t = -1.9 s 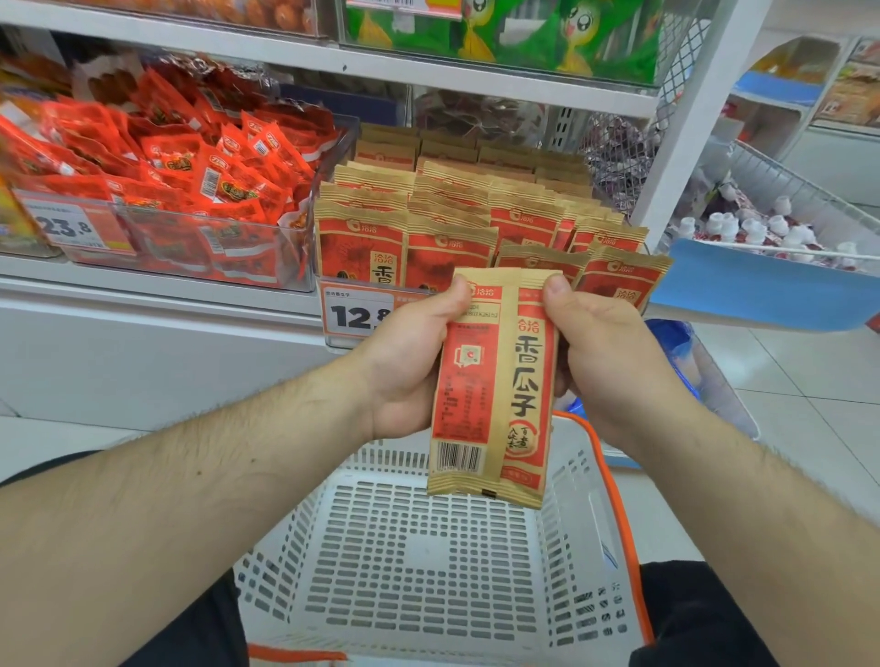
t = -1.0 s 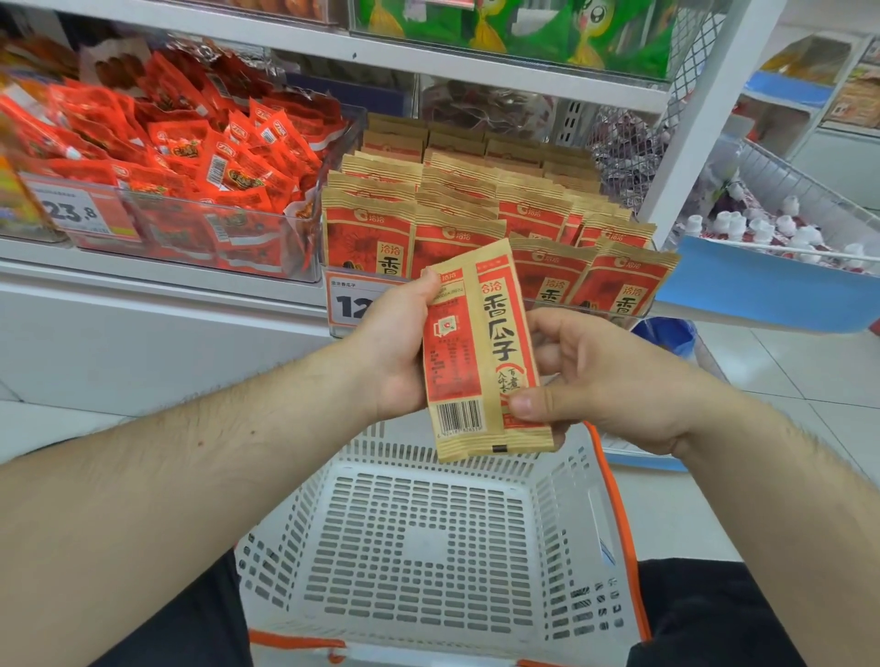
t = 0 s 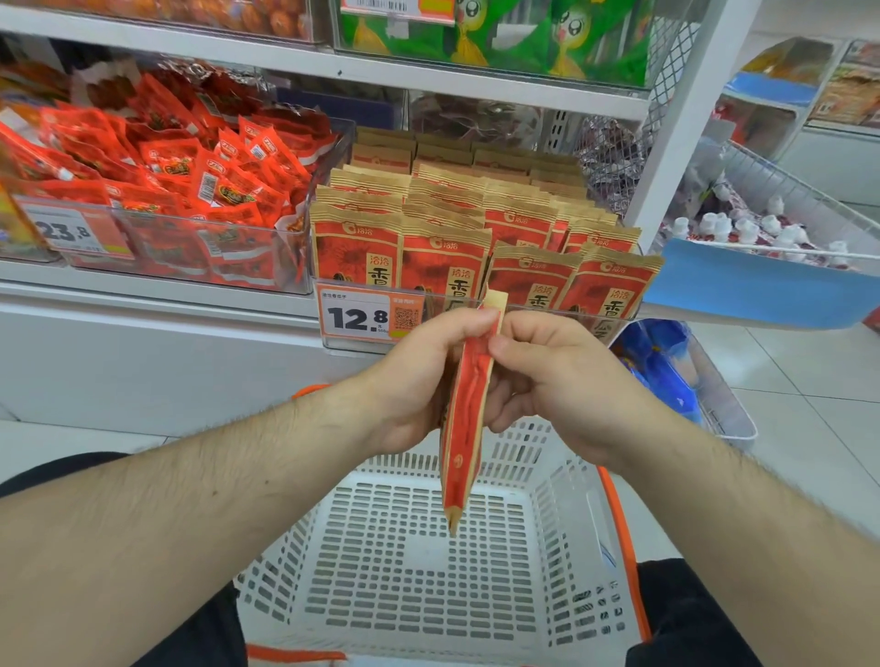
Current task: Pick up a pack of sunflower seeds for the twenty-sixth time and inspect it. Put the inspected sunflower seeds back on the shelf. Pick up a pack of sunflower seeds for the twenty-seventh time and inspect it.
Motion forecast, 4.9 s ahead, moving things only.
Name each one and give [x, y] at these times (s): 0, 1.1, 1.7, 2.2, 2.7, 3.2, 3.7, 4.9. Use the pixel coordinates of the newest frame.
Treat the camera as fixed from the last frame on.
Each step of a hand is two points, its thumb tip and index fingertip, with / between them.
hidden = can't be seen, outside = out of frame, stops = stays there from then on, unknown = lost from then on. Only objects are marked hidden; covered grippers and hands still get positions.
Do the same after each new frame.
red and tan sunflower seed pack: [469, 410] [456, 375] [474, 325] [601, 137] [524, 218] hidden hidden [518, 268]
red and tan sunflower seed pack: [529, 283] [529, 283] [529, 283] [529, 283] [529, 283] [529, 283] [609, 157] [462, 386]
left hand: [496, 312]/[493, 382] [444, 284]/[467, 323] [431, 259]/[502, 296] [478, 220]/[492, 216] [510, 252]/[522, 255] [507, 261]/[524, 231] [482, 321]/[487, 313] [430, 270]/[474, 292]
right hand: [485, 338]/[477, 370] [476, 455]/[488, 466] [488, 349]/[484, 344] [609, 171]/[609, 161] [539, 243]/[545, 228] [492, 231]/[520, 247] [667, 85]/[675, 107] [503, 290]/[469, 313]

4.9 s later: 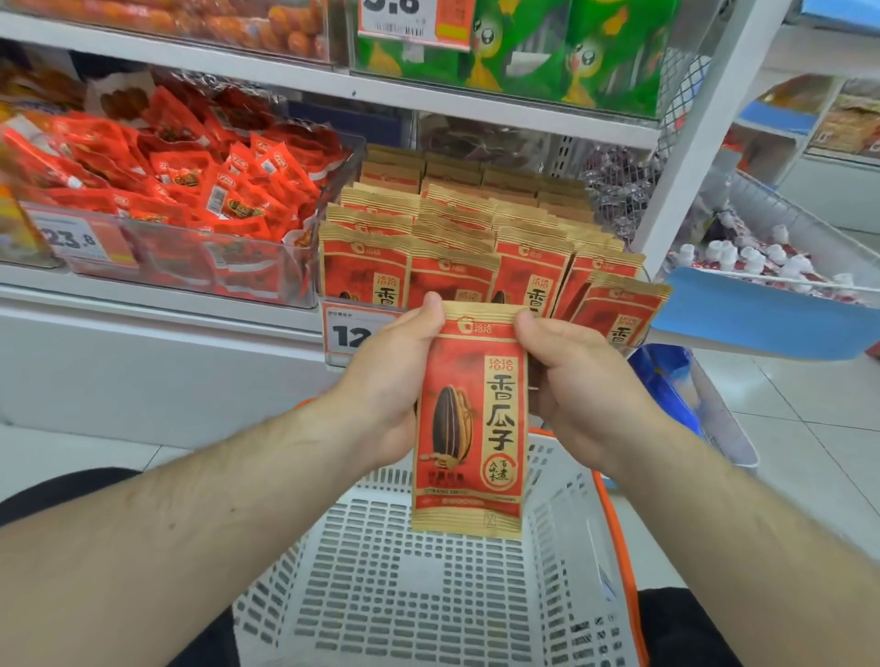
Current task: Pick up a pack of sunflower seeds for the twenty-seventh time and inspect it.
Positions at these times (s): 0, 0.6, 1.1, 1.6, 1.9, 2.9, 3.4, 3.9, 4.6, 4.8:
red and tan sunflower seed pack: [472, 418] [454, 417] [446, 411] [446, 410] [457, 440] [458, 441] [450, 429] [454, 415] [470, 421] [463, 414]
left hand: [439, 294]/[482, 316] [415, 293]/[459, 312] [402, 293]/[441, 322] [417, 321]/[449, 345] [459, 331]/[491, 348] [451, 321]/[463, 362] [433, 312]/[447, 353] [413, 294]/[479, 319] [442, 319]/[483, 331] [426, 310]/[470, 323]
right hand: [512, 316]/[476, 337] [485, 374]/[470, 424] [478, 445]/[458, 435] [488, 481]/[458, 425] [481, 378]/[480, 418] [455, 470]/[484, 482] [460, 463]/[475, 495] [450, 416]/[456, 404] [523, 330]/[502, 384] [491, 367]/[484, 427]

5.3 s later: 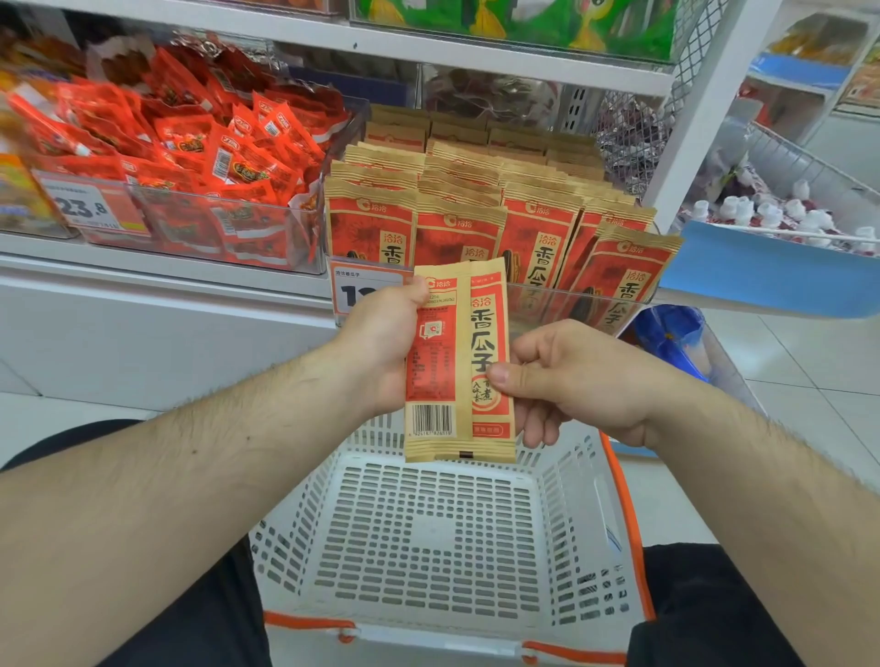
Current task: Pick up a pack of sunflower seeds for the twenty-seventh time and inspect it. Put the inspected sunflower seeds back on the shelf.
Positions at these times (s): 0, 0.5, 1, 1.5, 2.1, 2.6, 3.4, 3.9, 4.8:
red and tan sunflower seed pack: [459, 360] [456, 359] [463, 385] [474, 385] [463, 348] [457, 351] [560, 229] [543, 229] [528, 271]
left hand: [422, 280]/[461, 303] [423, 286]/[456, 307] [478, 288]/[512, 341] [493, 291]/[509, 386] [451, 261]/[471, 315] [429, 259]/[497, 276] [486, 293]/[490, 265] [468, 287]/[480, 264] [579, 185]/[588, 162]
right hand: [485, 372]/[487, 405] [481, 414]/[469, 390] [491, 320]/[485, 365] [496, 328]/[505, 359] [482, 420]/[505, 437] [460, 391]/[472, 373] [583, 231]/[587, 208] [562, 209]/[568, 201] [625, 145]/[609, 154]

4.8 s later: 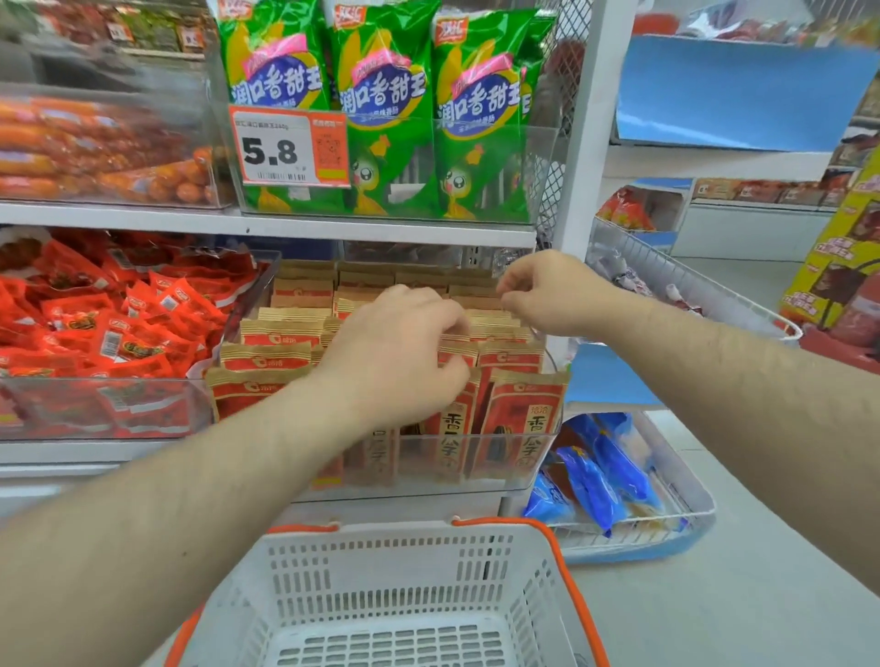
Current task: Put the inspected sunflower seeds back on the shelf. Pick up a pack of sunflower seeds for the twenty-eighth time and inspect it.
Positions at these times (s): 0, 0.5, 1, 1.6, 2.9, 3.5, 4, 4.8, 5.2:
red and tan sunflower seed pack: hidden hidden hidden hidden [559, 224] [456, 398] [434, 489] [407, 515] [396, 519]
left hand: [462, 348]/[469, 322] [472, 318]/[446, 293] [478, 316]/[449, 273] [500, 341]/[479, 315] [501, 330]/[477, 320] [479, 269]/[494, 312] [415, 389]/[450, 404] [360, 397]/[415, 418] [347, 403]/[402, 437]
right hand: [505, 294]/[494, 301] [481, 296]/[481, 303] [484, 306]/[478, 308] [470, 291]/[470, 308] [642, 245]/[645, 227] [533, 333]/[525, 321] [472, 385]/[472, 371] [434, 451]/[425, 497] [425, 523]/[421, 551]

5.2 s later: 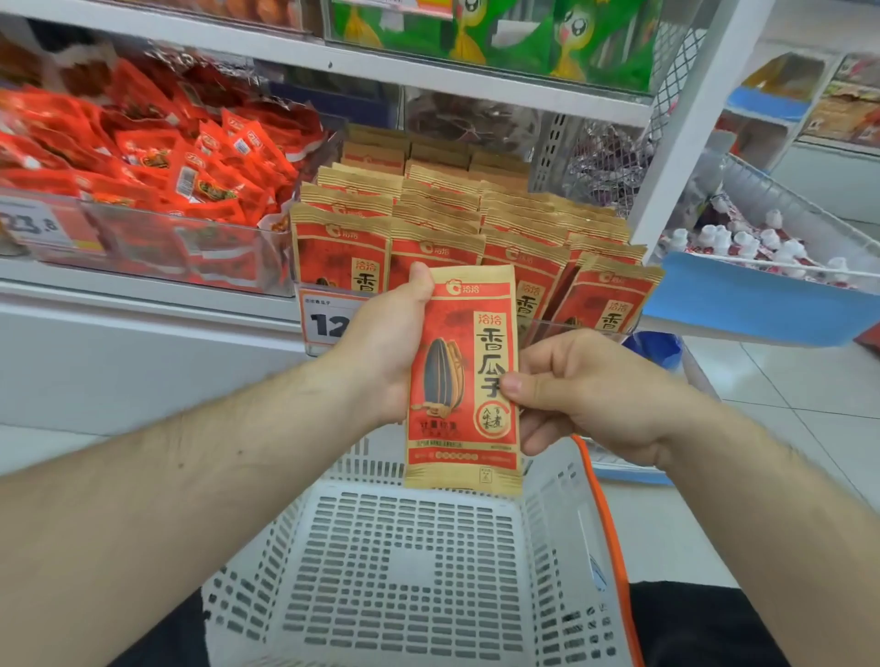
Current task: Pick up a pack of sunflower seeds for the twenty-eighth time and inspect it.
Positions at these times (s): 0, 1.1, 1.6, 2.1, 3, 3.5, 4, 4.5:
red and tan sunflower seed pack: [465, 381] [467, 410] [472, 418] [463, 385] [475, 359] [494, 371] [480, 372] [471, 359]
left hand: [426, 264]/[475, 309] [481, 305]/[504, 345] [512, 322]/[508, 398] [466, 290]/[477, 323] [443, 253]/[516, 285] [462, 274]/[508, 291] [437, 279]/[492, 314] [418, 274]/[473, 304]
right hand: [497, 386]/[487, 412] [506, 330]/[486, 367] [496, 336]/[483, 375] [464, 450]/[479, 473] [460, 370]/[484, 329] [548, 288]/[525, 352] [502, 349]/[501, 401] [501, 451]/[475, 387]

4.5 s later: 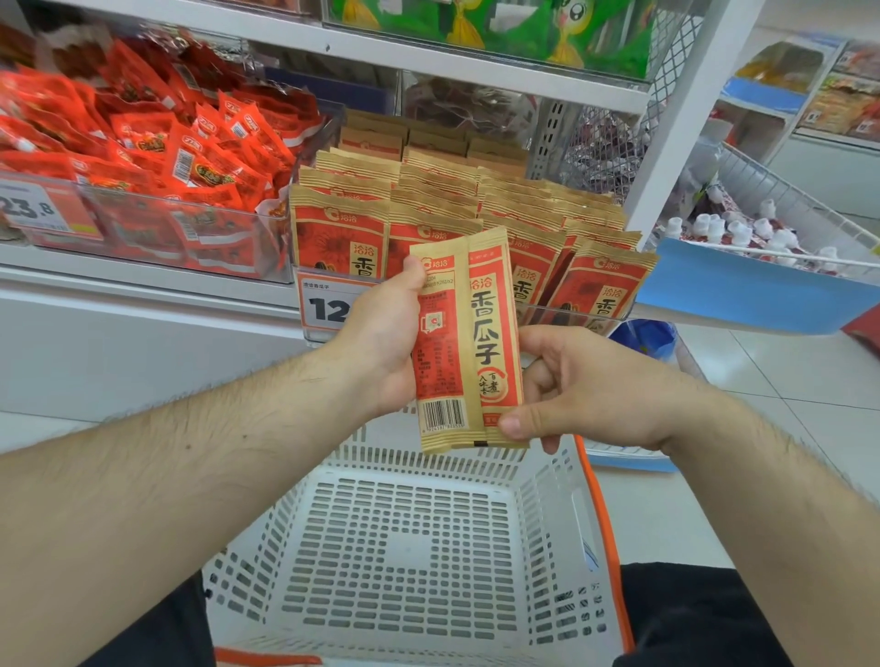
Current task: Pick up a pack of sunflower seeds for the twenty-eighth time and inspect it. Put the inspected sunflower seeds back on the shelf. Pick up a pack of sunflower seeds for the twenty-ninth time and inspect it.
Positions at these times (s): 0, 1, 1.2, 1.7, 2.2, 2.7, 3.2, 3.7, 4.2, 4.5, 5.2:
red and tan sunflower seed pack: [467, 341] [474, 399] [477, 398] [465, 362] [460, 358] [520, 308] [726, 113] [592, 138] [575, 143] [558, 173] [546, 166]
left hand: [416, 257]/[470, 287] [507, 300]/[524, 381] [493, 295]/[524, 380] [452, 265]/[472, 312] [445, 257]/[497, 278] [520, 242]/[532, 263] [548, 129]/[531, 135] [576, 209]/[559, 194] [574, 218]/[555, 199] stops
right hand: [496, 430]/[471, 368] [506, 336]/[494, 365] [501, 332]/[485, 362] [475, 428]/[489, 448] [485, 407]/[477, 371] [516, 324]/[522, 332] [715, 147]/[700, 150] [597, 153]/[597, 158] [585, 148]/[585, 158] [572, 171]/[566, 170] [570, 177]/[558, 188]

